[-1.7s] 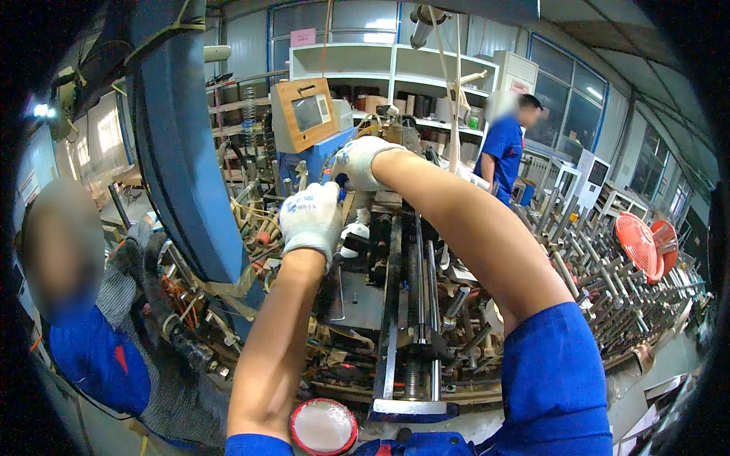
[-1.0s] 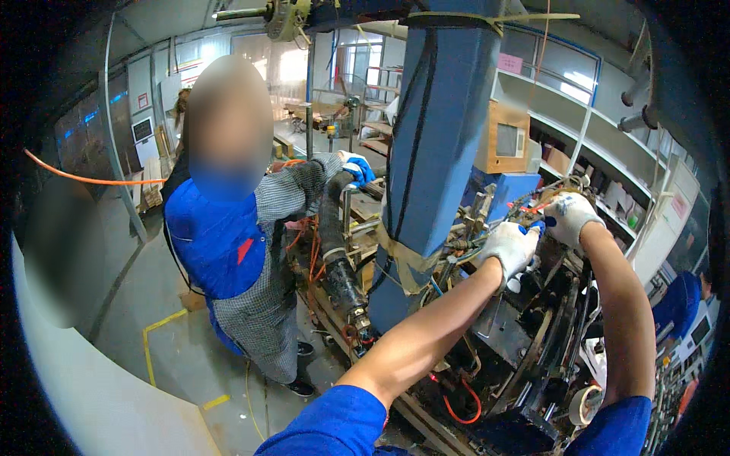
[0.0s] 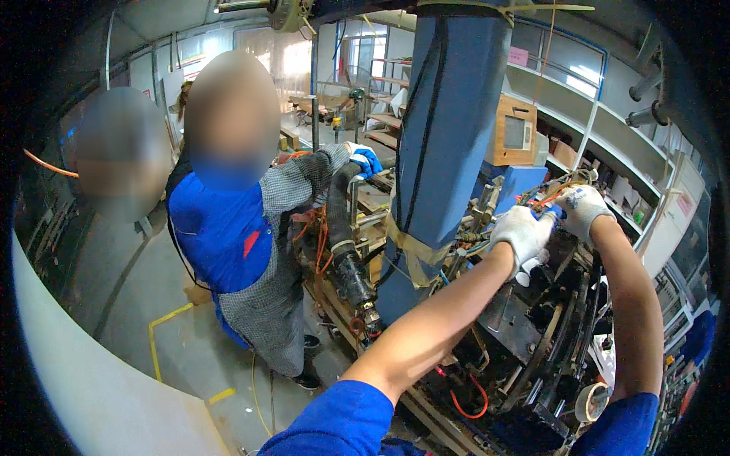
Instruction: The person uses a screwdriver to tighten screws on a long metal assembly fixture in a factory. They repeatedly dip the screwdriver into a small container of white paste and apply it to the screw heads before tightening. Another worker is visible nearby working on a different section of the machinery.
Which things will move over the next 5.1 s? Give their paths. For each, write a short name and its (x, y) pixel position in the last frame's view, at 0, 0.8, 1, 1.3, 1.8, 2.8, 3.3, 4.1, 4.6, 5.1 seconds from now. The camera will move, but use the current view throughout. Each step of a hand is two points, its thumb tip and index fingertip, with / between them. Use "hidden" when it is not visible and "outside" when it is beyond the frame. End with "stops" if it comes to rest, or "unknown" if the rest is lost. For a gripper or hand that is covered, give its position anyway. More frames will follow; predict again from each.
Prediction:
thin metal screwdriver: hidden (550, 215) (478, 314) (425, 390) (402, 436) outside outside outside outside outside
left hand: (553, 216)/(537, 231) (517, 234)/(515, 235) (441, 338)/(445, 324) (369, 401)/(378, 391) (354, 453)/(363, 435) outside outside outside outside outside
right hand: (566, 219)/(562, 210) (587, 213)/(587, 195) (645, 300)/(651, 270) outside (438, 448)/(435, 437) outside outside outside outside outside

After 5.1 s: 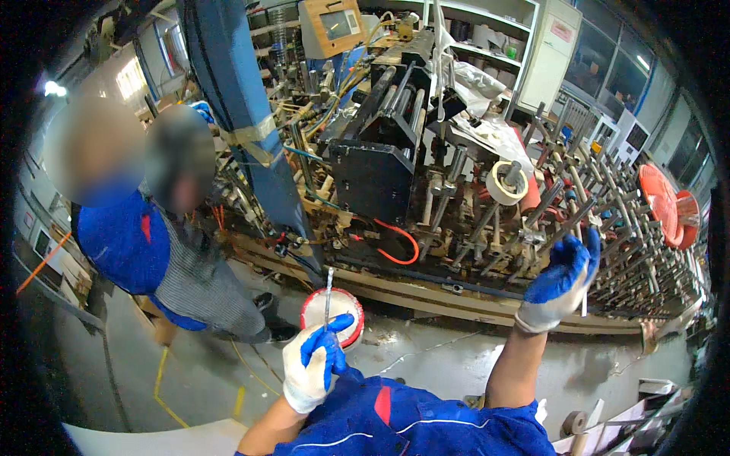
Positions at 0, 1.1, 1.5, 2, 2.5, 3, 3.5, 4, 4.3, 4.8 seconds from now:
thin metal screwdriver: (327, 302) (375, 66) (398, 61) (398, 64) (397, 60) (404, 57) hidden hidden hidden hidden
left hand: (331, 339)/(345, 327) (380, 81)/(381, 89) (392, 74)/(388, 81) (396, 74)/(391, 83) (391, 72)/(390, 75) (393, 71)/(393, 73) (416, 64)/(414, 67) (382, 62)/(379, 82) (385, 66)/(385, 68) (398, 70)/(396, 73)
right hand: (572, 254)/(571, 230) (384, 214)/(407, 164) (373, 224)/(384, 182) (370, 219)/(380, 183) (360, 228)/(371, 185) (426, 50)/(423, 42) (425, 64)/(420, 62) (410, 57)/(406, 52) (404, 61)/(396, 58) (412, 58)/(404, 58)

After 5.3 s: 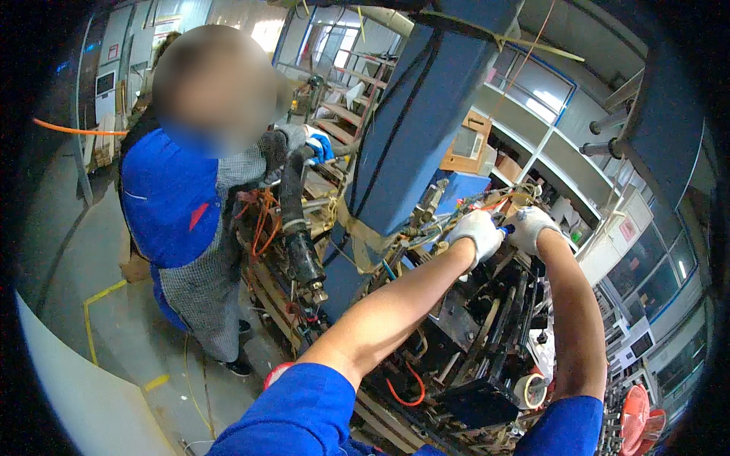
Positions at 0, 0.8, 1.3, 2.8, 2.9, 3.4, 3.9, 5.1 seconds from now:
thin metal screwdriver: hidden hidden hidden hidden hidden hidden (420, 350) (347, 355)
left hand: (503, 230)/(490, 232) (491, 242)/(488, 239) (495, 243)/(489, 237) (507, 232)/(495, 246) (506, 237)/(498, 250) (490, 239)/(487, 238) (387, 361)/(400, 338) (304, 362)/(313, 354)
right hand: (510, 237)/(510, 230) (514, 237)/(510, 229) (510, 233)/(497, 219) (512, 236)/(506, 226) (507, 236)/(506, 225) (510, 235)/(503, 223) (591, 381)/(598, 367) (438, 334)/(457, 320)

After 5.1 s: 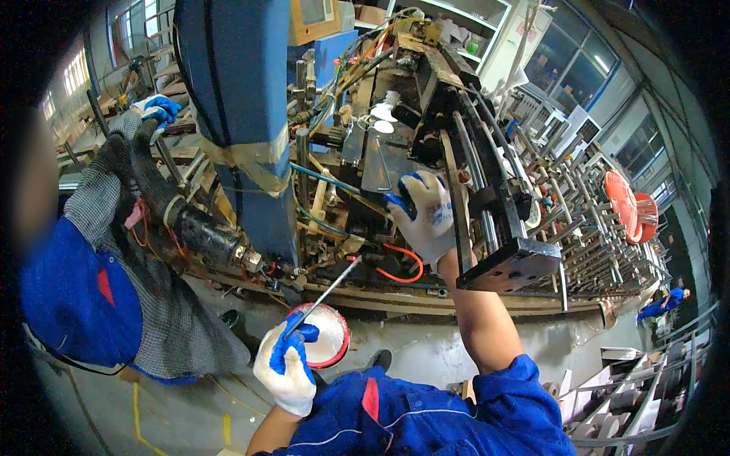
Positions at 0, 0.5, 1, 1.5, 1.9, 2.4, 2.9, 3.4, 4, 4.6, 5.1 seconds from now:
thin metal screwdriver: (323, 296) (326, 302) (336, 315) (349, 343) (335, 372) (363, 403) (378, 404) (343, 382) (325, 346) (321, 330) (343, 312)
left hand: (292, 340)/(293, 320) (294, 345)/(297, 327) (303, 351)/(303, 331) (330, 383)/(334, 378) (312, 391)/(310, 396) (348, 418)/(334, 417) (367, 421)/(357, 422) (332, 402)/(324, 403) (306, 378)/(299, 376) (307, 363)/(301, 370) (331, 343)/(328, 345)
right hand: (395, 205)/(405, 180) (397, 247)/(387, 224) (386, 270)/(369, 258) (378, 306)/(367, 296) (367, 353)/(354, 342) (392, 389)/(377, 383) (408, 386)/(396, 375) (372, 350)/(360, 352) (357, 316)/(343, 310) (350, 296)/(337, 291) (373, 278)/(359, 272)

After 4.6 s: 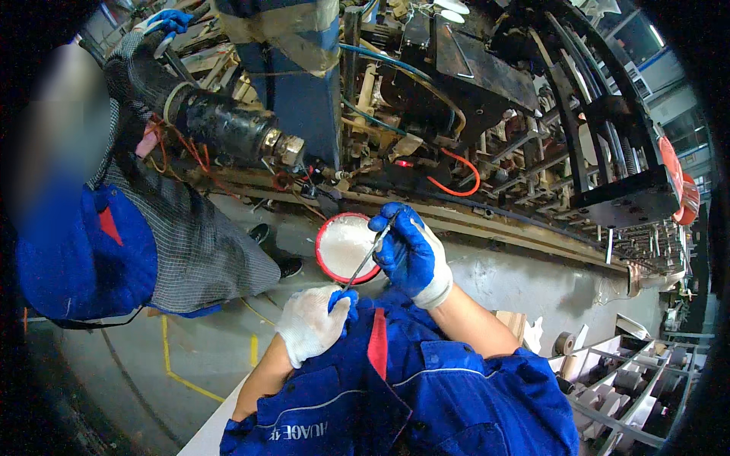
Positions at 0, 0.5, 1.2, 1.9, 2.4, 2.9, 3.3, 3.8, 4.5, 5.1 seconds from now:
thin metal screwdriver: (367, 258) (395, 234) (406, 223) (410, 217) (406, 195) (452, 7) outside outside hidden hidden
left hand: (351, 299)/(342, 306) (383, 276)/(376, 276) (394, 273)/(390, 256) (403, 273)/(385, 238) (404, 247)/(390, 221) (466, 33)/(435, 36) outside outside outside outside
right hand: (403, 214)/(386, 207) (432, 192)/(415, 185) (438, 183)/(414, 183) (443, 176)/(410, 170) (445, 176)/(416, 156) (487, 204)/(471, 187) (514, 214)/(503, 205) (532, 213)/(512, 199) (527, 215)/(513, 209) (530, 219)/(516, 212)

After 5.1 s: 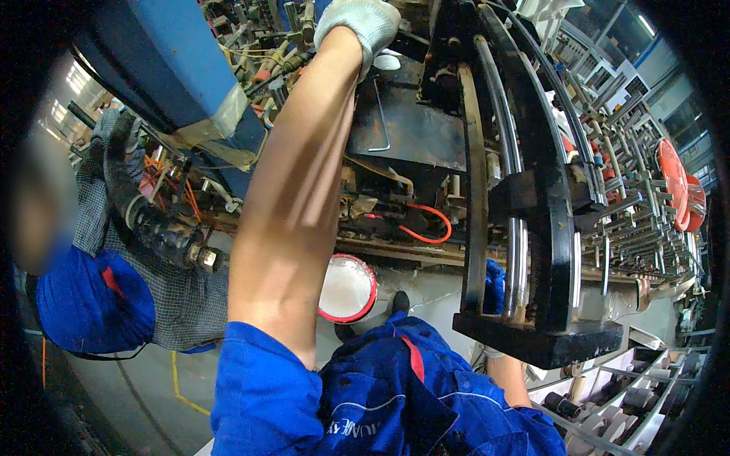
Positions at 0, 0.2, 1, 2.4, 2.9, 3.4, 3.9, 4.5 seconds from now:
left hand: (373, 21)/(367, 24) (385, 26)/(379, 26) (388, 14)/(378, 13) (386, 4)/(399, 10) (388, 10)/(404, 17) (407, 44)/(417, 27) (390, 12)/(405, 20) (390, 32)/(386, 34)
right hand: (498, 271)/(486, 262) (500, 274)/(489, 265) (495, 273)/(483, 263) (361, 84)/(372, 46) (370, 62)/(377, 51) (389, 148)/(384, 104) (571, 23)/outside (409, 16)/(402, 11)

